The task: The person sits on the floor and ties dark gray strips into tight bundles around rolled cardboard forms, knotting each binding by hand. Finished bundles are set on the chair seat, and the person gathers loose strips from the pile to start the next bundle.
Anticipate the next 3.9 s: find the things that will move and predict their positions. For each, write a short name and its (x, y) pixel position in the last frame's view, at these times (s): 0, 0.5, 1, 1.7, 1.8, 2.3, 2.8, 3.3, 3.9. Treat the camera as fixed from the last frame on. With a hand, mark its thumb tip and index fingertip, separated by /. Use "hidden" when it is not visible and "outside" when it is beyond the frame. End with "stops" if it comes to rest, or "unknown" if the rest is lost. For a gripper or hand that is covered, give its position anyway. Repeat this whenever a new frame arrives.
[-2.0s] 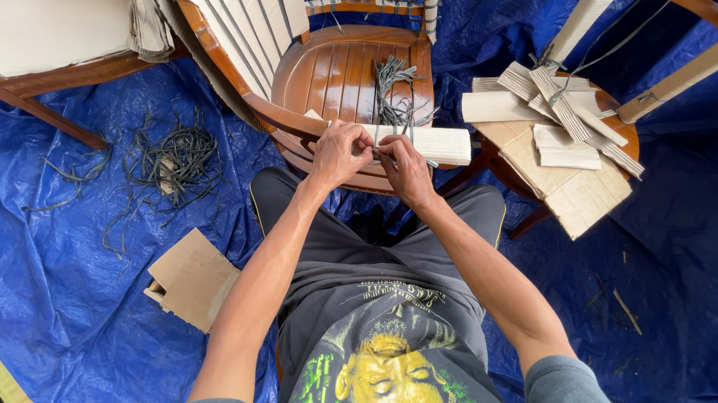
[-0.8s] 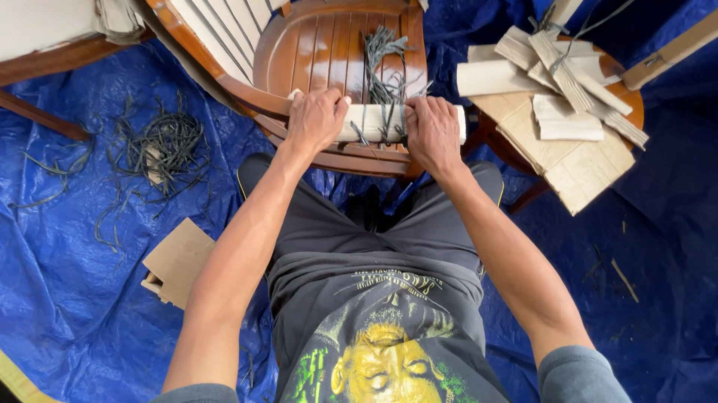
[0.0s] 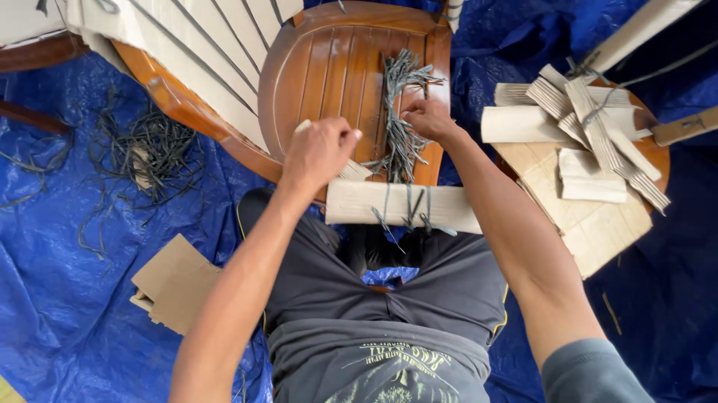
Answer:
bundle of dark gray strips: (397, 112) (384, 109) (409, 62) (413, 63) (415, 65) (417, 68) (426, 86) (433, 98) (398, 108)
dark gray strip: hidden hidden hidden hidden hidden hidden (356, 106) (295, 54) (358, 93)
left hand: (359, 131)/(346, 139) (356, 126)/(345, 134) (342, 129)/(336, 105) (344, 133)/(340, 133) (341, 132)/(335, 132) (346, 137)/(347, 129) (329, 114)/(325, 123) (249, 99)/(256, 108) (333, 101)/(331, 95)
right hand: (403, 113)/(405, 114) (369, 111)/(382, 113) (404, 68)/(404, 63) (413, 60)/(408, 61) (415, 59)/(410, 60) (419, 58)/(410, 56) (430, 69)/(422, 71) (447, 82)/(442, 84) (375, 97)/(366, 92)

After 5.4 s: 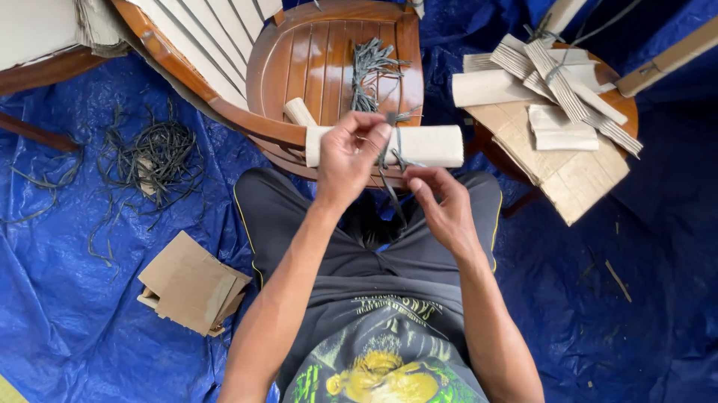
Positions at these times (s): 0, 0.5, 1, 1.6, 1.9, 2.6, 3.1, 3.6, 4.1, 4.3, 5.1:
dark gray strip: (387, 168) (428, 216) (415, 214) (414, 228) (412, 227) (415, 230) (412, 231) (411, 238) (416, 231) (415, 229) (406, 223)
left hand: (386, 130)/(386, 123) (423, 221)/(419, 214) (415, 222)/(416, 200) (419, 240)/(411, 221) (411, 232)/(402, 225) (416, 241)/(406, 236) (413, 241)/(405, 231) (406, 240)/(399, 234) (415, 241)/(409, 223) (417, 239)/(409, 217) (402, 234)/(398, 226)
right hand: (408, 184)/(404, 179) (431, 212)/(434, 206) (416, 218)/(426, 205) (416, 226)/(426, 219) (415, 225)/(424, 222) (419, 227)/(428, 226) (417, 228)/(424, 221) (421, 228)/(424, 223) (421, 225)/(421, 218) (424, 225)/(427, 219) (412, 229)/(414, 224)

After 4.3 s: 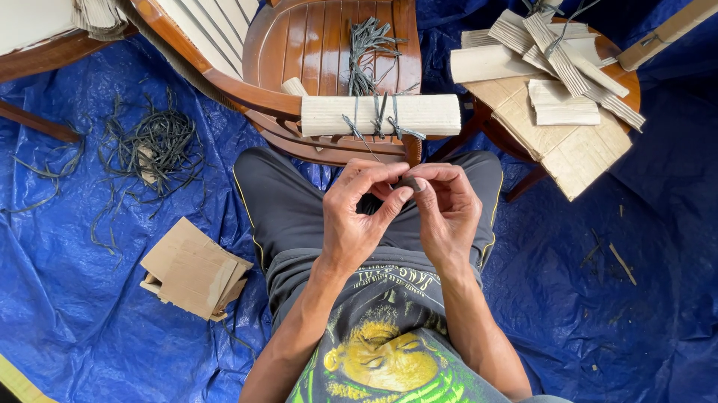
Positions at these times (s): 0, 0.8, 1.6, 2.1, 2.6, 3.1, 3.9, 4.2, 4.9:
dark gray strip: (408, 182) (400, 180) (356, 172) (342, 161) (338, 152) (340, 148) (332, 129) (326, 113) (336, 122)
left hand: (409, 189)/(401, 165) (395, 186)/(391, 181) (340, 140)/(330, 95) (347, 101)/(331, 108) (340, 96)/(335, 111) (335, 81)/(333, 89) (294, 76)/(306, 89) (294, 108)/(309, 117) (298, 110)/(312, 119)
right hand: (417, 181)/(421, 176) (407, 187)/(408, 183) (351, 161)/(346, 166) (347, 132)/(347, 134) (341, 131)/(343, 134) (344, 136)/(340, 139) (343, 125)/(333, 121) (339, 119)/(331, 108) (334, 118)/(331, 112)

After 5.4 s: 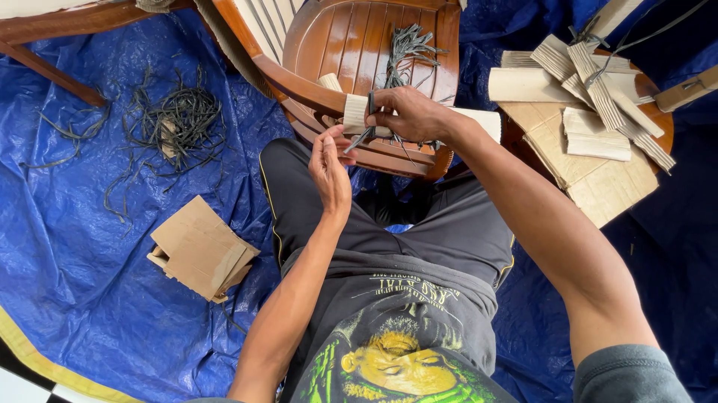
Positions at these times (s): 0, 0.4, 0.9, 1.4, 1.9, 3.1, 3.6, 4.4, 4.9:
dark gray strip: (369, 127) (366, 131) (362, 139) (365, 125) (361, 125) (363, 128) (364, 127) (365, 123) (363, 121)
left hand: (329, 138)/(344, 131) (376, 139)/(361, 133) (364, 134)/(361, 128) (355, 126)/(360, 147) (342, 137)/(343, 135) (348, 141)/(353, 145) (351, 141)/(354, 141) (357, 127)/(355, 121) (362, 135)/(358, 128)
right hand: (367, 122)/(371, 119) (367, 125)/(370, 122) (369, 140)/(371, 131) (370, 144)/(366, 132) (372, 123)/(374, 118) (376, 136)/(368, 127) (365, 126)/(361, 122) stops

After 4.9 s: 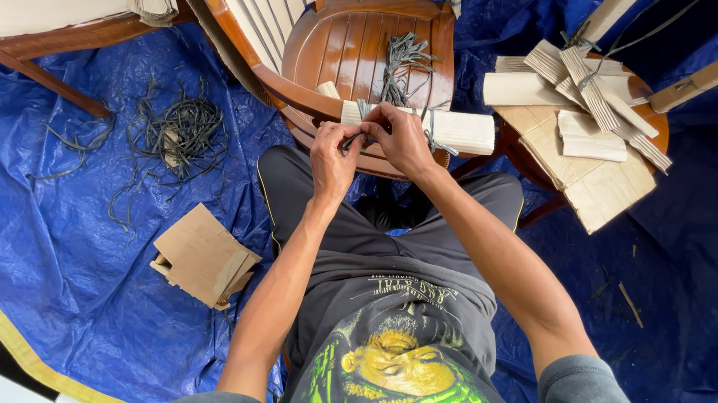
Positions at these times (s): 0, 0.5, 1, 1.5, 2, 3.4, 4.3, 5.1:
bundle of dark gray strips: (397, 67) (397, 67) (397, 67) (397, 67) (397, 67) (397, 67) (389, 41) (408, 38)
dark gray strip: (362, 123) (363, 124) (365, 126) (364, 126) (368, 128) (362, 138) stops
left hand: (362, 137)/(358, 131) (362, 137)/(357, 130) (371, 145)/(361, 145) (367, 147)/(362, 141) (366, 147)/(359, 143) (335, 77)/(327, 78) (342, 68)/(339, 49) (370, 63)/(367, 68)
right hand: (363, 125)/(368, 125) (369, 135)/(370, 130) (371, 135)/(376, 139) (361, 129)/(375, 138) (370, 116)/(380, 121) (367, 102)/(372, 103) (389, 26)/(377, 25) (411, 20)/(397, 19)

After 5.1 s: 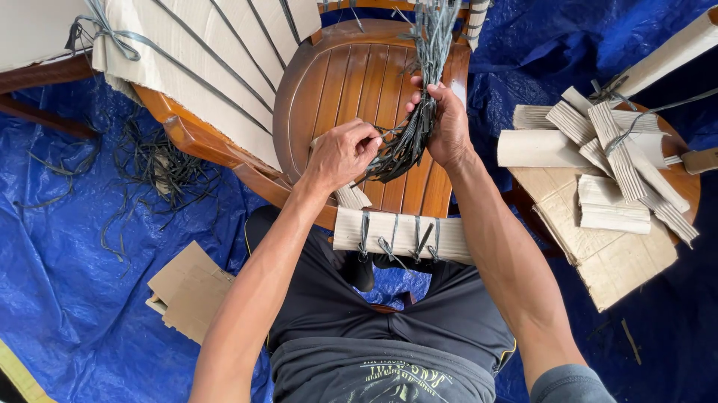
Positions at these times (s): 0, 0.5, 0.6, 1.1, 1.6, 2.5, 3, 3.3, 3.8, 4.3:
bundle of dark gray strips: (427, 95) (441, 118) (423, 116) (411, 123) stops
dark gray strip: (393, 132) (321, 88) (330, 89) (385, 157) (404, 209) (430, 282) (455, 237) (505, 219) (484, 285) (492, 301)
left hand: (378, 141)/(374, 144) (300, 111)/(306, 121) (322, 114)/(326, 120) (384, 160)/(374, 156) (396, 163)/(393, 160) (473, 233)/(477, 232) (478, 204)/(482, 197) (518, 227)/(529, 213) (482, 289)/(506, 271) (483, 329)/(501, 322)
right hand: (433, 86)/(415, 80) (437, 99)/(432, 101) (422, 108)/(435, 104) (392, 154)/(398, 160) (473, 282)/(470, 279) (468, 254)/(466, 250) (470, 267)/(460, 270) (478, 283)/(475, 278) (477, 297)/(477, 286) (503, 301)/(500, 291)

